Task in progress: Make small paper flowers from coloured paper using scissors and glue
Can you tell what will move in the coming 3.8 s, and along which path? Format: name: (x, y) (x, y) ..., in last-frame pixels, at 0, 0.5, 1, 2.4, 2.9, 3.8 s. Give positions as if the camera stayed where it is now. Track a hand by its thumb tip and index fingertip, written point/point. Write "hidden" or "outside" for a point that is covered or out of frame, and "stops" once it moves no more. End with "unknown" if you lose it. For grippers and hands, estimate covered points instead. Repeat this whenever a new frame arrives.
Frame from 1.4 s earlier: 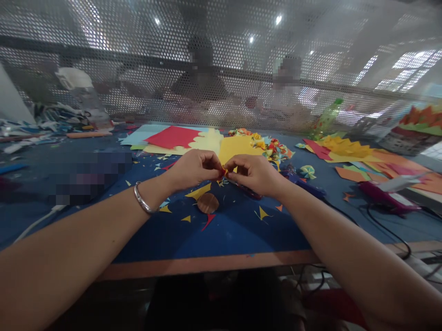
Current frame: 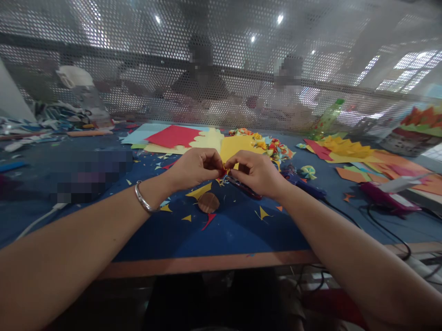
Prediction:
left hand: (224, 176)/(220, 171) (224, 175)/(222, 173) (221, 174)/(222, 174) (221, 175)/(222, 175) (223, 176)/(223, 176) (222, 181)/(224, 180)
right hand: (234, 172)/(227, 172) (233, 172)/(228, 172) (233, 174)/(228, 172) (233, 173)/(230, 176) (233, 174)/(230, 176) (236, 178)/(234, 180)

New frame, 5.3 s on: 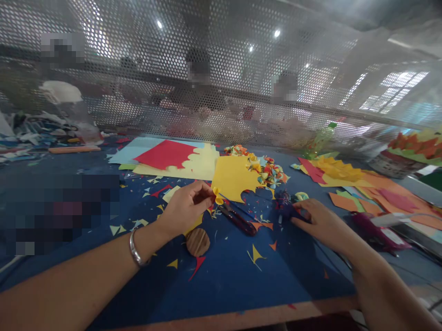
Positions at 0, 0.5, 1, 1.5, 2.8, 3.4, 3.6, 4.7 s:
red and yellow paper flower: (217, 197) (218, 200) (220, 202) (221, 204) (226, 212) stops
dark blue glue gun: (297, 211) (309, 206) (310, 208) hidden hidden (278, 230) stops
left hand: (213, 200)/(212, 199) (215, 204)/(214, 204) (217, 206)/(215, 205) (219, 209)/(215, 204) (221, 218)/(221, 212) stops
right hand: (292, 217)/(292, 209) (306, 211)/(303, 216) (304, 215)/(301, 221) unknown

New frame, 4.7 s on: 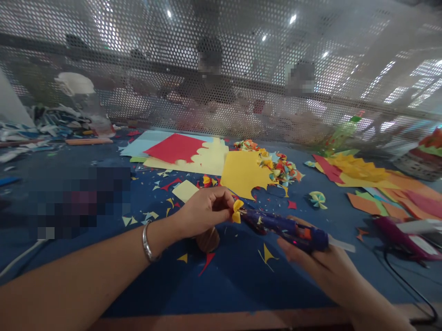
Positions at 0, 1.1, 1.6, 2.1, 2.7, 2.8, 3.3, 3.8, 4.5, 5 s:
red and yellow paper flower: (236, 211) (217, 183) (216, 179) (216, 175) (209, 169) (207, 167) (220, 189) (219, 199) (229, 217) (229, 217)
dark blue glue gun: (291, 231) (309, 206) (299, 200) stops
left hand: (233, 217)/(231, 211) (215, 186)/(214, 182) (213, 180)/(213, 177) (212, 176)/(211, 174) (206, 170)/(204, 170) (204, 168)/(202, 168) (214, 187)/(215, 187) (212, 203)/(216, 201) (211, 205)/(216, 207) (205, 245)/(204, 232)
right hand: (282, 243)/(282, 247) (312, 215)/(312, 208) (249, 209)/(248, 210) (236, 201)/(234, 204) (246, 197)/(244, 198) (249, 197)/(246, 199) (258, 199)/(257, 201) (256, 201)/(255, 203) (254, 201)/(254, 202) (257, 198)/(256, 201)

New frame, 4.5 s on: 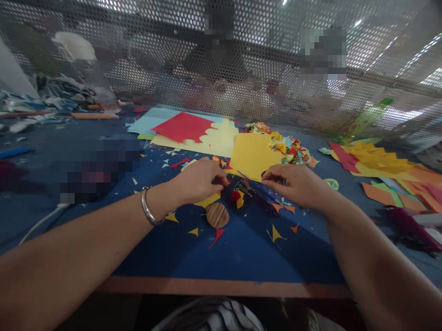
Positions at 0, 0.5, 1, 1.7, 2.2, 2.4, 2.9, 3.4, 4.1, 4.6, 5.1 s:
red and yellow paper flower: (238, 198) (238, 198) (240, 199) (239, 197) (234, 168) (233, 166) (232, 165) (231, 164) (229, 159) (235, 166) (243, 192)
left hand: (221, 186)/(225, 188) (216, 222)/(215, 210) (240, 197)/(243, 192) (234, 197)/(238, 197) (231, 169)/(228, 169) (228, 167)/(227, 167) (228, 166)/(226, 166) (228, 165)/(226, 164) (227, 161)/(224, 160) (233, 167)/(229, 166) (242, 192)/(241, 190)
right hand: (265, 183)/(264, 185) (268, 181)/(267, 184) (257, 188)/(257, 190) (256, 188)/(256, 190) (249, 191)/(245, 192) (242, 191)/(237, 191) (239, 192)/(233, 191) (237, 193)/(232, 195) (233, 195)/(229, 196) (246, 189)/(242, 189) (248, 184)/(247, 185)

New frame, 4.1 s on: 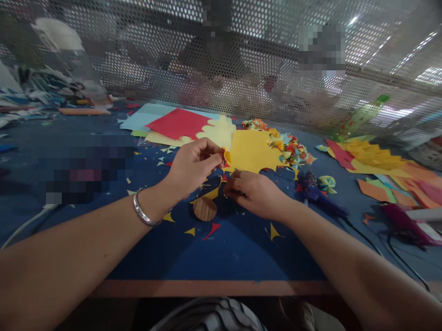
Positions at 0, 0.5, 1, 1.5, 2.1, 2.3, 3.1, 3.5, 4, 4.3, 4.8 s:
red and yellow paper flower: (226, 156) (233, 163) (241, 189) (237, 179) (236, 183) (237, 186) (231, 170) stops
left hand: (224, 158)/(221, 158) (230, 164)/(226, 163) (240, 189)/(238, 188) (237, 179)/(234, 177) (235, 184)/(232, 180) (236, 190)/(234, 184) (229, 172)/(226, 168) stops
right hand: (230, 193)/(227, 194) (244, 187)/(239, 187) (246, 181)/(245, 183) (244, 180)/(245, 183) (243, 177)/(246, 182) (243, 178)/(245, 182) (246, 195)/(248, 198) (245, 189)/(241, 191) (246, 197)/(241, 199) (246, 197)/(242, 200) (250, 200)/(245, 202)

